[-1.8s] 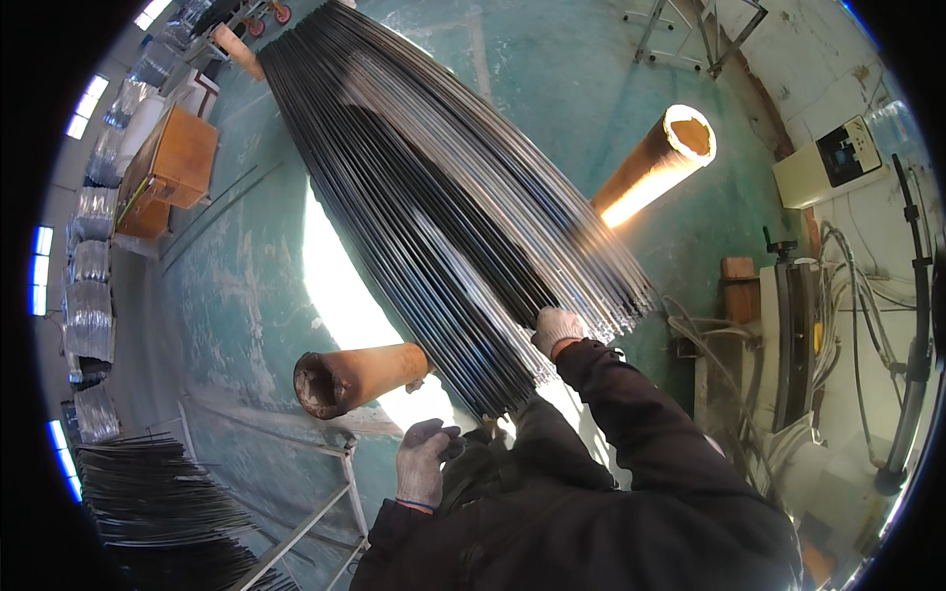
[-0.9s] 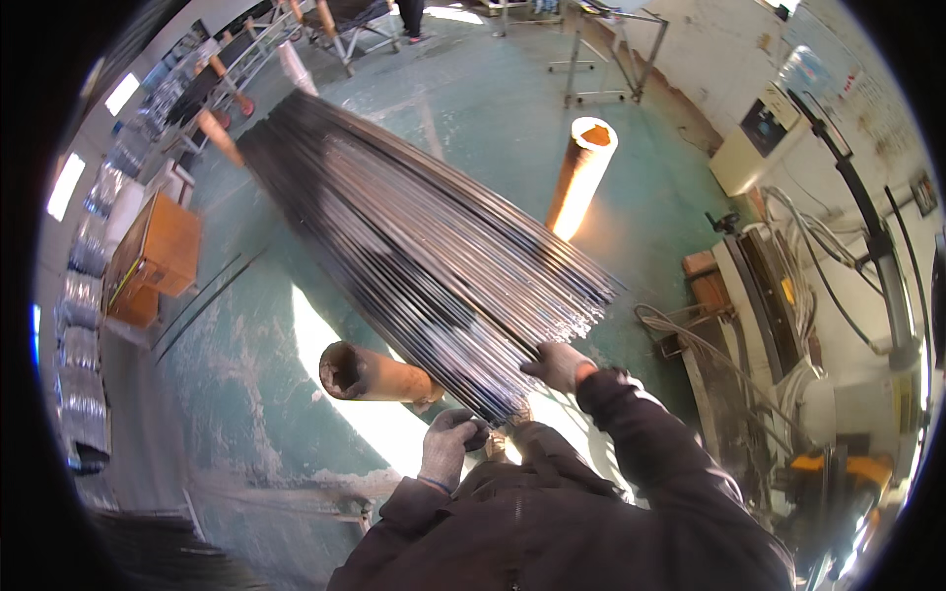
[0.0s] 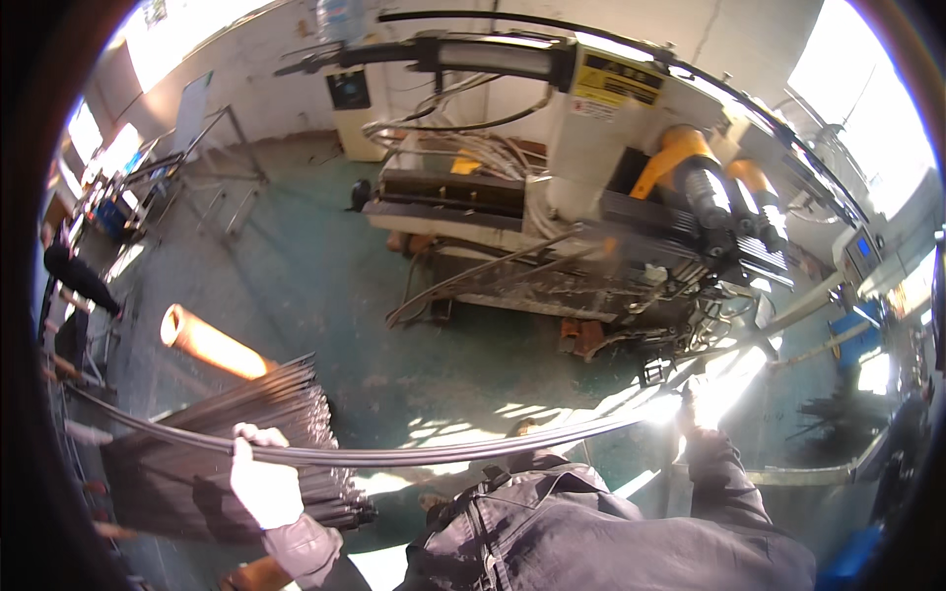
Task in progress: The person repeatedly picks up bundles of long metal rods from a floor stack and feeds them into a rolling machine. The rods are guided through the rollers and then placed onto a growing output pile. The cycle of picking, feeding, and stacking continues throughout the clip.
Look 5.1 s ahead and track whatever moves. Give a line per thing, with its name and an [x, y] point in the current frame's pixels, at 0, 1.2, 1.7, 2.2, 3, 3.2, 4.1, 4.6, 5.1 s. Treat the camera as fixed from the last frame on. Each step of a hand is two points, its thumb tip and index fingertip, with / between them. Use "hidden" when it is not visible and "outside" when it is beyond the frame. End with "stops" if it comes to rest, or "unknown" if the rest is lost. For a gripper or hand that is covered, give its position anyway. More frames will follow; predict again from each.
bundle of long metal rods: [421, 455] [620, 281] [606, 278] [592, 284] [639, 294] [636, 261] [637, 236] [674, 273] [616, 350]
left hand: [247, 435]/[254, 432] [466, 177]/[472, 184] [466, 167]/[469, 174] [449, 174]/[464, 177] [508, 186]/[516, 186] [432, 175]/[443, 172] [298, 168]/[309, 166] [280, 172]/[299, 175] [479, 286]/[476, 280]
right hand: [677, 396]/[679, 386] [728, 257]/[725, 252] [719, 254]/[709, 257] [700, 268]/[697, 269] [710, 290]/[715, 289] [712, 320]/[708, 324] [633, 385]/[628, 398] [626, 392]/[622, 400] [661, 380]/[660, 383]

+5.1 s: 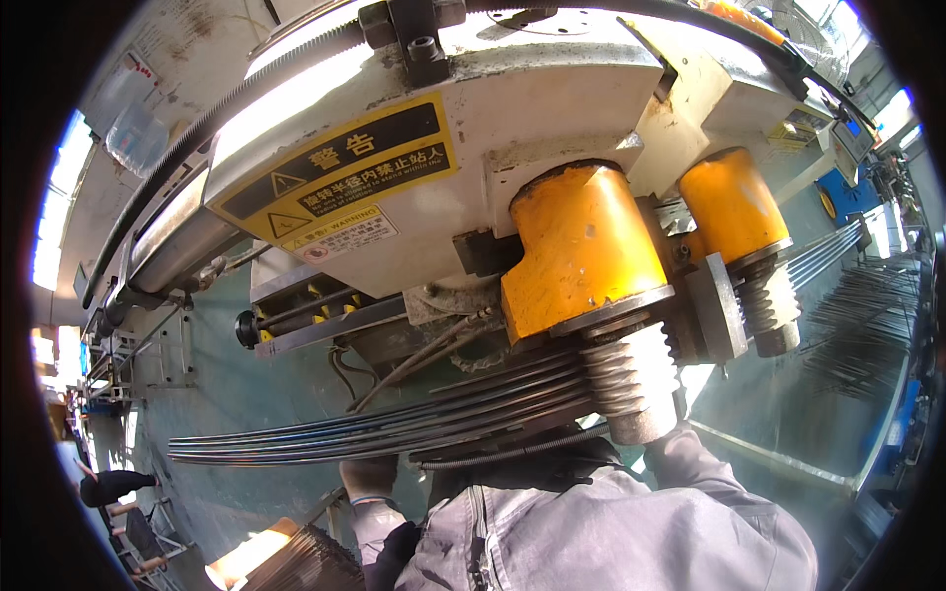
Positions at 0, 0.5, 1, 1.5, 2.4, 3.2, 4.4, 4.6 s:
bundle of long metal rods: [576, 384] [586, 326] [606, 290] [596, 295] [598, 309] [593, 307] [585, 308] [583, 308]
left hand: [383, 447]/[379, 435] [339, 434]/[357, 417] [279, 438]/[287, 416] [217, 438]/[224, 408] unknown
right hand: [637, 406]/[637, 407] [638, 390]/[632, 393] [721, 342]/[706, 323] [703, 309]/[680, 295] [693, 296]/[694, 268] [699, 293]/[691, 272] [674, 298]/[671, 275] [671, 300]/[669, 277]

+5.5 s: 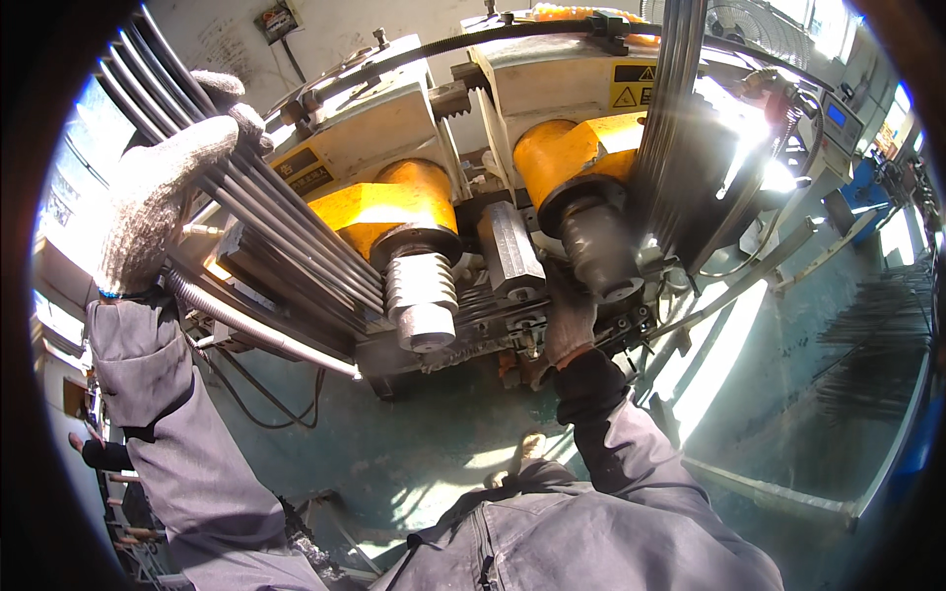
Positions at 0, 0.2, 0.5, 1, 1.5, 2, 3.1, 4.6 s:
bundle of long metal rods: [503, 306] [501, 307] [538, 344] [801, 556] [880, 454] hidden hidden hidden
left hand: [222, 132]/[231, 103] [219, 134]/[223, 107] [139, 231]/[152, 179] [443, 522]/[456, 504] [642, 525]/[644, 509] [538, 584]/[534, 575] outside outside
right hand: [553, 289]/[542, 257] [545, 279]/[539, 263] [559, 304]/[555, 290] [807, 535]/[809, 531] [882, 471]/[884, 467] [766, 495]/[768, 491] [333, 582]/[321, 568] [472, 558]/[478, 554]

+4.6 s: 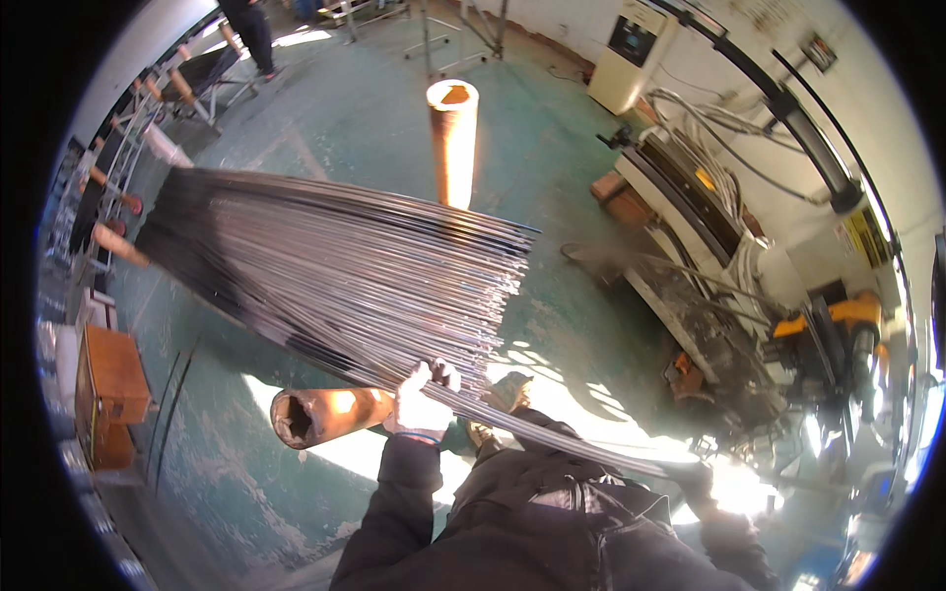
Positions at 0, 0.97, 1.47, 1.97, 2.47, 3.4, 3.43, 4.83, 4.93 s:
bundle of long metal rods: [414, 387] [679, 343] [764, 350] [746, 351] [750, 350] [778, 357] [782, 359] [745, 394] [745, 394]
left hand: [418, 362]/[424, 361] [778, 223]/[772, 213] [747, 191]/[750, 202] [766, 216]/[765, 225] [769, 218]/[768, 226] [769, 225]/[773, 229] [760, 209]/[763, 214] [693, 225]/[702, 230] [715, 256]/[721, 260]
right hand: [683, 472]/[687, 472] [797, 427]/[803, 421] [847, 409]/[848, 403] [817, 396]/[819, 400] [840, 396]/[834, 390] [773, 416]/[765, 419] [769, 418]/[761, 421] [714, 440]/[707, 445] [716, 443]/[712, 447]

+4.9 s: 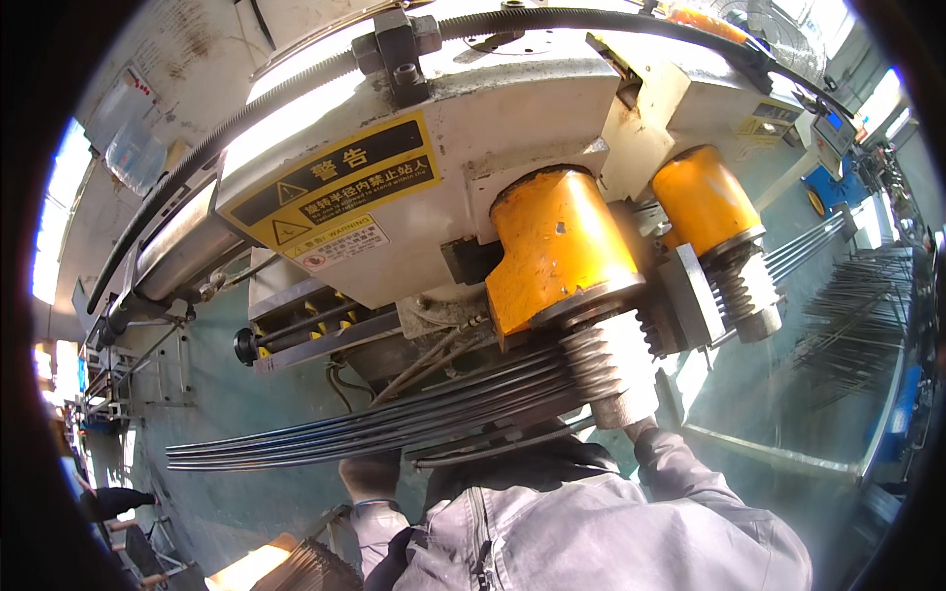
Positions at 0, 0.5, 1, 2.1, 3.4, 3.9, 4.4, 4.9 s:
bundle of long metal rods: [569, 378] [558, 335] [578, 295] [592, 325] [585, 317] [581, 317] [579, 320] [574, 321]
left hand: [345, 441]/[355, 424] [340, 431]/[351, 408] [290, 428]/[307, 407] [60, 332]/[63, 248] unknown
right hand: [612, 412]/[613, 413] [634, 392]/[627, 395] [701, 326]/[685, 314] [682, 292]/[678, 270] [683, 291]/[676, 277] [670, 294]/[669, 273] [660, 305]/[661, 277] [663, 296]/[655, 285]

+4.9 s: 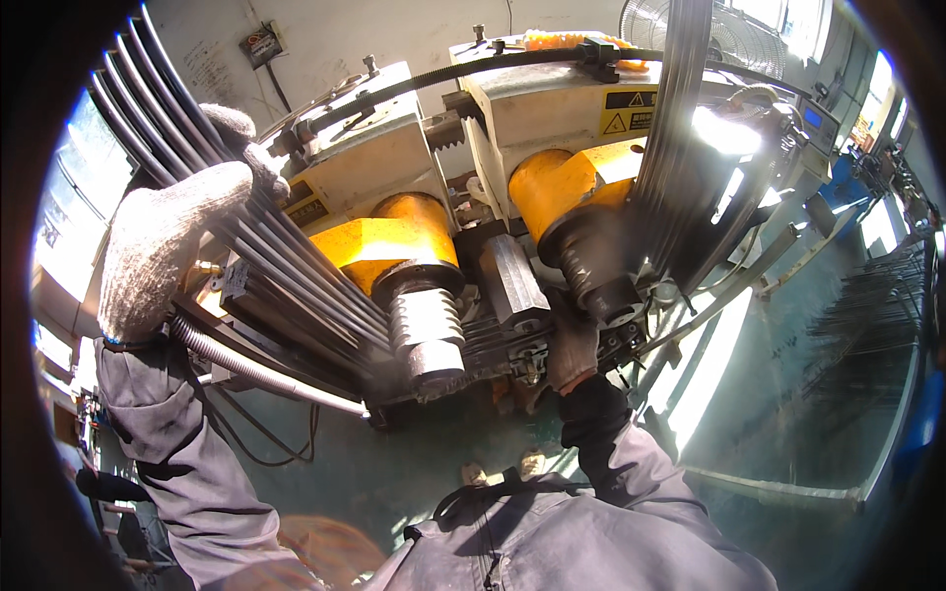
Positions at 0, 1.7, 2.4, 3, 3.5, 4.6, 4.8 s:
bundle of long metal rods: [503, 340] [823, 535] hidden hidden hidden hidden hidden
left hand: [231, 180]/[240, 145] [498, 533]/[518, 527] [643, 555]/[639, 542] outside outside outside outside
right hand: [548, 301]/[545, 292] [831, 518]/[833, 513] [824, 452]/[824, 444] [521, 534]/[519, 520] outside/[325, 582] [309, 586]/[308, 577] [307, 587]/[306, 574]

